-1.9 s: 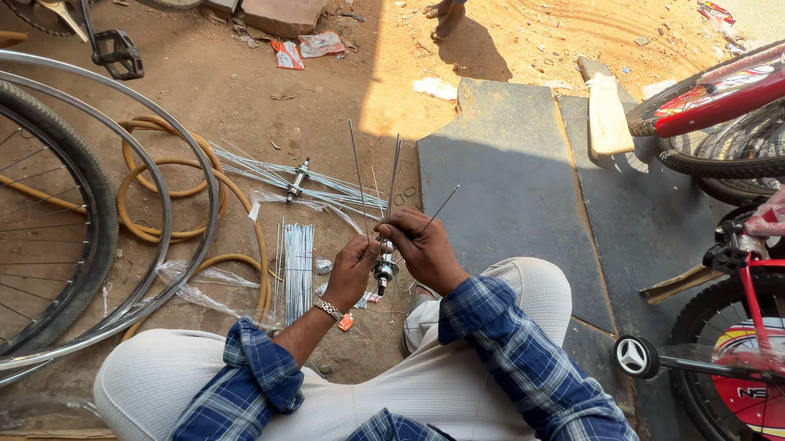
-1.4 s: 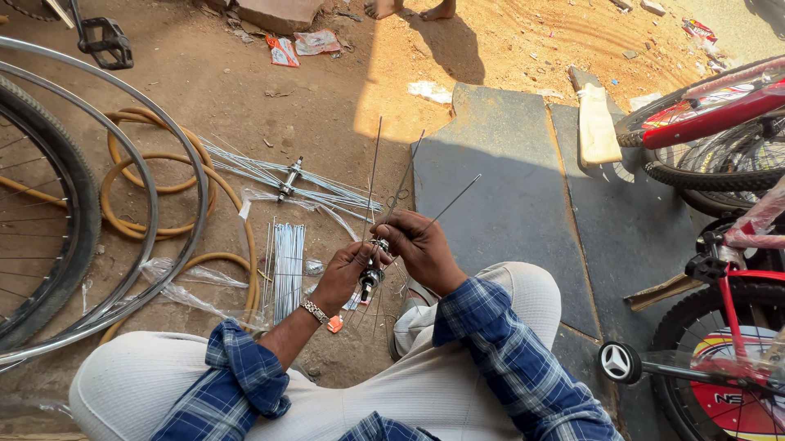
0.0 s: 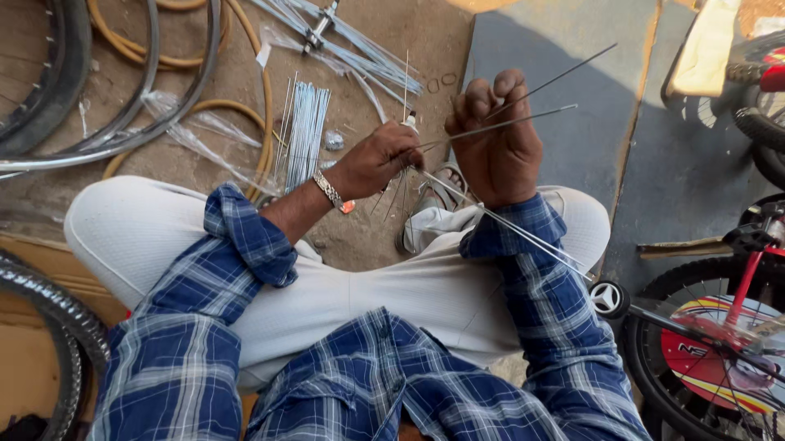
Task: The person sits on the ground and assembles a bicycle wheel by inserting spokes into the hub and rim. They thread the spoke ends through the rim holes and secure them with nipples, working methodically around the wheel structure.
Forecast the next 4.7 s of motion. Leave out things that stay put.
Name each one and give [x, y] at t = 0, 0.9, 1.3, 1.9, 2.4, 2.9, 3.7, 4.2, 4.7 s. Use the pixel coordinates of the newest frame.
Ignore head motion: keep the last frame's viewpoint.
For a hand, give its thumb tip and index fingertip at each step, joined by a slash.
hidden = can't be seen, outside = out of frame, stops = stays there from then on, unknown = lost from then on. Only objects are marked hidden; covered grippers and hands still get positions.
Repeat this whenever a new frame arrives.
silver wheel hub with loose spokes: [402, 145] [384, 148] [356, 119] [335, 111] [291, 83] [335, 118] [373, 133] [370, 143] [373, 150]
left hand: [422, 159]/[414, 169] [398, 112]/[413, 135] [365, 77]/[384, 102] [315, 54]/[351, 89] [256, 2]/[293, 58] [329, 62]/[344, 110] [386, 113]/[380, 143] [392, 116]/[382, 148] [400, 135]/[371, 155]
right hand: [524, 100]/[500, 104] [460, 113]/[456, 61] [415, 179]/[400, 122] [420, 178]/[404, 152] [429, 176]/[424, 145] [388, 131]/[408, 71] [397, 106]/[390, 97] [404, 123]/[406, 119] [442, 117]/[448, 108]

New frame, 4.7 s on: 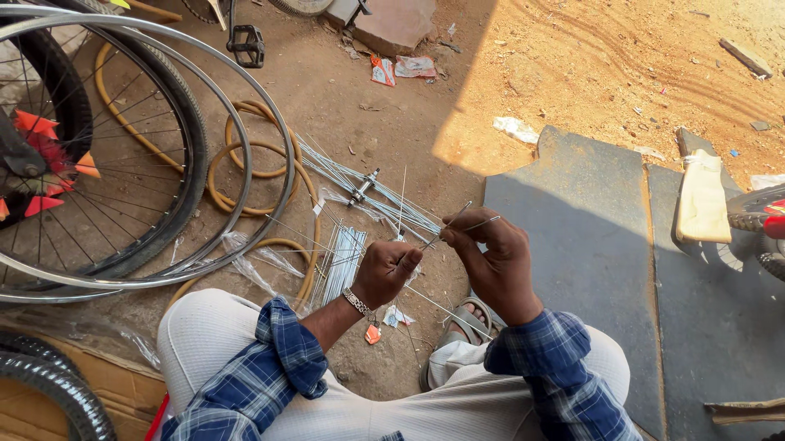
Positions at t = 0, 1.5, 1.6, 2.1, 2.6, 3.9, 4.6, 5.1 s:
left hand: [421, 251]/[400, 268] [432, 256]/[438, 257] [430, 253]/[436, 256] [421, 238]/[425, 246] [431, 240]/[432, 248] [416, 215]/[416, 220] [430, 228]/[425, 240] [431, 231]/[432, 245]
right hand: [446, 233]/[451, 227] [433, 245]/[450, 243] [432, 248]/[445, 238] [386, 298]/[400, 253] [383, 294]/[391, 274] [385, 275]/[389, 261] [382, 284]/[392, 283] [388, 279]/[395, 275]

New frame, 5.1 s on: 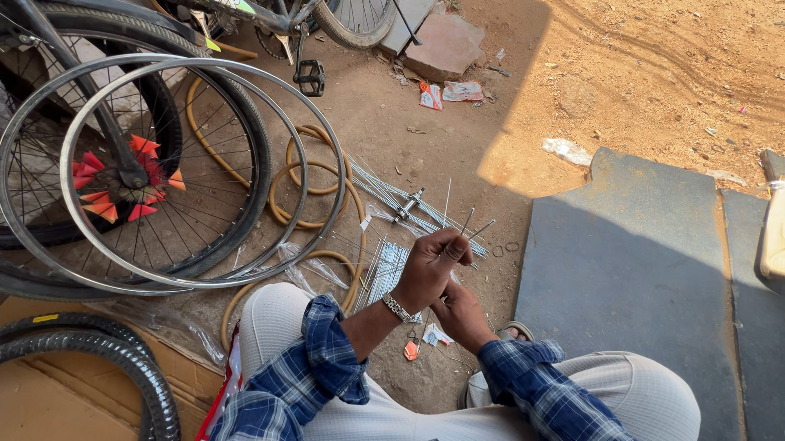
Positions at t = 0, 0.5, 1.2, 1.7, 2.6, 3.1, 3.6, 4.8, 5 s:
silver wheel hub with loose spokes: [442, 284] [442, 282] [433, 277] [421, 250] [429, 262] [435, 266] [437, 266] [443, 278] [442, 278]
left hand: [465, 245]/[467, 260] [460, 243]/[460, 264] [446, 229]/[452, 254] [417, 204]/[424, 229] [433, 218]/[437, 244] [446, 230]/[447, 255] [457, 238]/[458, 253] [464, 256]/[463, 253] [464, 258]/[463, 255]
right hand: [426, 297]/[434, 294] [431, 294]/[435, 288] [419, 292]/[430, 276] [412, 296]/[422, 264] [419, 274]/[425, 250] [429, 270]/[435, 268] [432, 266]/[430, 245] [452, 258]/[446, 259] [450, 259]/[443, 258]

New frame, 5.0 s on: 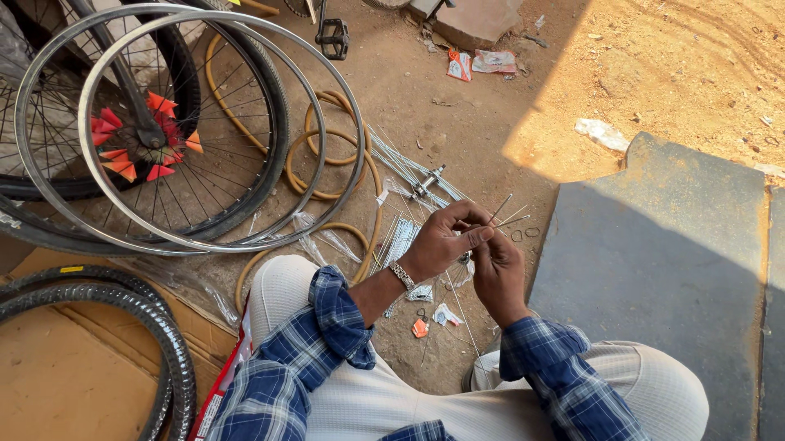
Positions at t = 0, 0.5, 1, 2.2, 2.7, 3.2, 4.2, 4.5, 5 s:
silver wheel hub with loose spokes: [464, 252] [471, 260] [466, 264] [480, 227] [493, 220] [497, 215] [505, 217] [500, 217] [493, 215]
right hand: [474, 234]/[466, 231] [480, 241]/[475, 235] [479, 242]/[475, 247] [545, 217]/[531, 218] [568, 207]/[558, 187] [594, 202]/[583, 189] [612, 201]/[615, 175] [603, 198]/[608, 172] [584, 202]/[578, 179]

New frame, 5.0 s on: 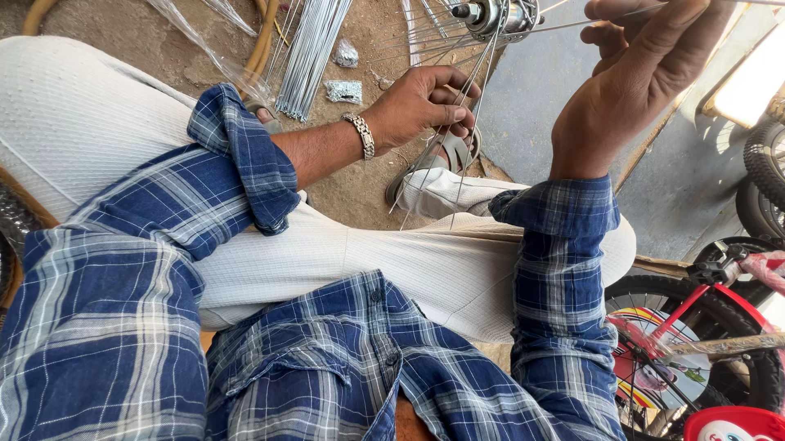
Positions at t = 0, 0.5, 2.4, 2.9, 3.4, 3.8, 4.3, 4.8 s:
silver wheel hub with loose spokes: [500, 15] [507, 22] [485, 41] [479, 31] [472, 20] [475, 30] [463, 21] [469, 19]
bare silver wheel rim: outside outside hidden hidden outside outside [4, 9] [101, 67]
left hand: [463, 110]/[473, 97] [454, 97]/[455, 69] unknown
right hand: [676, 23]/outside [657, 39]/[628, 20] [561, 65]/[547, 54] unknown

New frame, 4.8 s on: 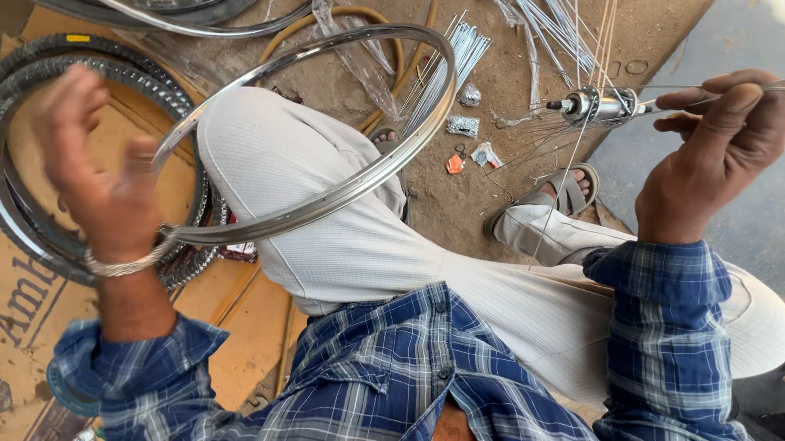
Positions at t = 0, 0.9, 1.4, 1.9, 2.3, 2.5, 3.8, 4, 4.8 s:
silver wheel hub with loose spokes: [599, 105] hidden hidden [576, 82] [621, 78] [612, 80] [648, 140] [670, 148] outside
bare silver wheel rim: [300, 135] [310, 139] [265, 143] [265, 93] [265, 37] [234, 43] outside outside outside
left hand: [151, 150]/[96, 97] [441, 179]/[447, 143] [356, 164]/[358, 133] unknown

